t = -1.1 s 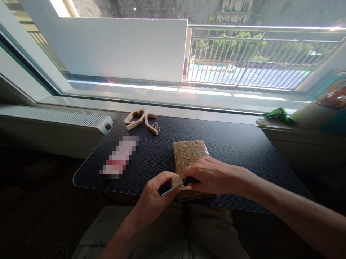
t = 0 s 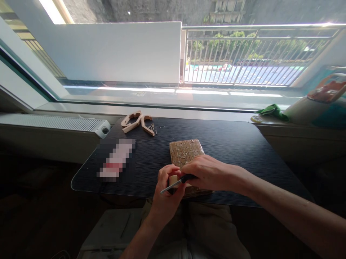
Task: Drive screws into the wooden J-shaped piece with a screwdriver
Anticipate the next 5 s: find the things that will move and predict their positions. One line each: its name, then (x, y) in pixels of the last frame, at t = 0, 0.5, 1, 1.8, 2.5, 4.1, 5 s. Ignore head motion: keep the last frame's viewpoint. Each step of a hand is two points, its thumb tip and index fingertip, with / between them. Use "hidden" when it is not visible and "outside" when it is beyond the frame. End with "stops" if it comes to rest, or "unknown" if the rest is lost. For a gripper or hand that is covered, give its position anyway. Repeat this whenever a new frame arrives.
wooden J-shaped piece with two holes: (180, 183) (187, 185) (188, 185) stops
black-handled screwdriver: (183, 180) (185, 176) (188, 178) (197, 181) (200, 173) hidden hidden
left hand: (184, 183)/(178, 170) (183, 182)/(178, 170) (184, 181)/(179, 173) (184, 183)/(179, 172) (183, 184)/(180, 176) stops
right hand: (188, 182)/(190, 182) (188, 183)/(190, 183) (195, 180)/(186, 179) (207, 185)/(196, 181) (209, 172)/(217, 179) (189, 176)/(192, 181) unknown

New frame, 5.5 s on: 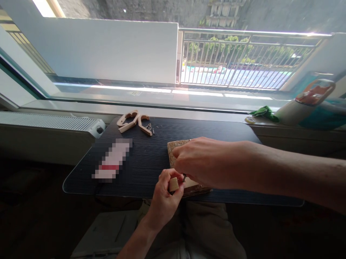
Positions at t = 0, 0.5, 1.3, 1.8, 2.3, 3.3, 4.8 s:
left hand: (180, 184)/(180, 180) (180, 184)/(180, 179) (180, 184)/(180, 179) (181, 184)/(180, 179) (181, 186)/(181, 177) stops

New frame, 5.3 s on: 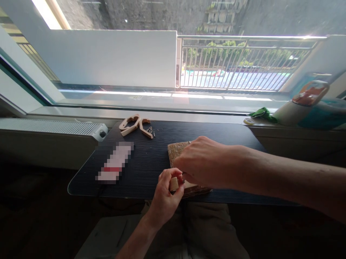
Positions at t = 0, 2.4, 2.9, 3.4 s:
right hand: (193, 174)/(193, 176) (197, 175)/(197, 182) stops

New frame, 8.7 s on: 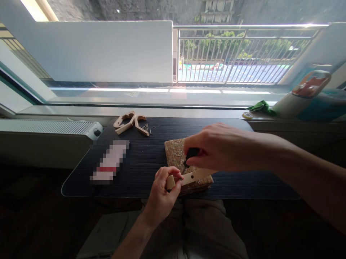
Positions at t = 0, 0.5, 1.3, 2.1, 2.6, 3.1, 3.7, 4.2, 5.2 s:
wooden J-shaped piece with two holes: (187, 178) (191, 164) (193, 154) stops
black-handled screwdriver: (189, 159) (210, 142) (198, 140) (192, 142) stops
small metal screw: (181, 178) (184, 165) (189, 154) (186, 155) (187, 154) (187, 154) (187, 154) hidden hidden
left hand: (179, 181)/(179, 174) (181, 176)/(179, 156) (187, 161)/(191, 141) (189, 158)/(189, 146) (188, 158)/(188, 148) (186, 156)/(189, 147) stops
right hand: (192, 160)/(194, 162) (220, 144)/(215, 141) (197, 136)/(198, 134) (192, 140)/(191, 138) (189, 138)/(190, 136) (190, 138)/(190, 136) (190, 136)/(190, 135) (189, 135)/(190, 134) (187, 142)/(191, 138)

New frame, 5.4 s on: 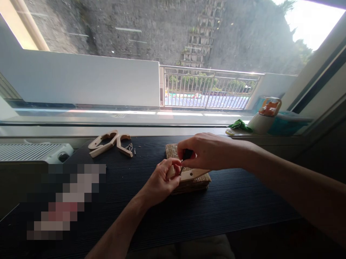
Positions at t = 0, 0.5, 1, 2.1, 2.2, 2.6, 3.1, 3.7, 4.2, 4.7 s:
right hand: (183, 163)/(185, 162) (183, 160)/(182, 160) (183, 157)/(185, 157) (187, 154)/(187, 156) (186, 155)/(187, 156) (186, 156)/(186, 160) (186, 156)/(186, 157) (186, 158)/(185, 161) (186, 158)/(186, 159) (186, 162)/(187, 166)

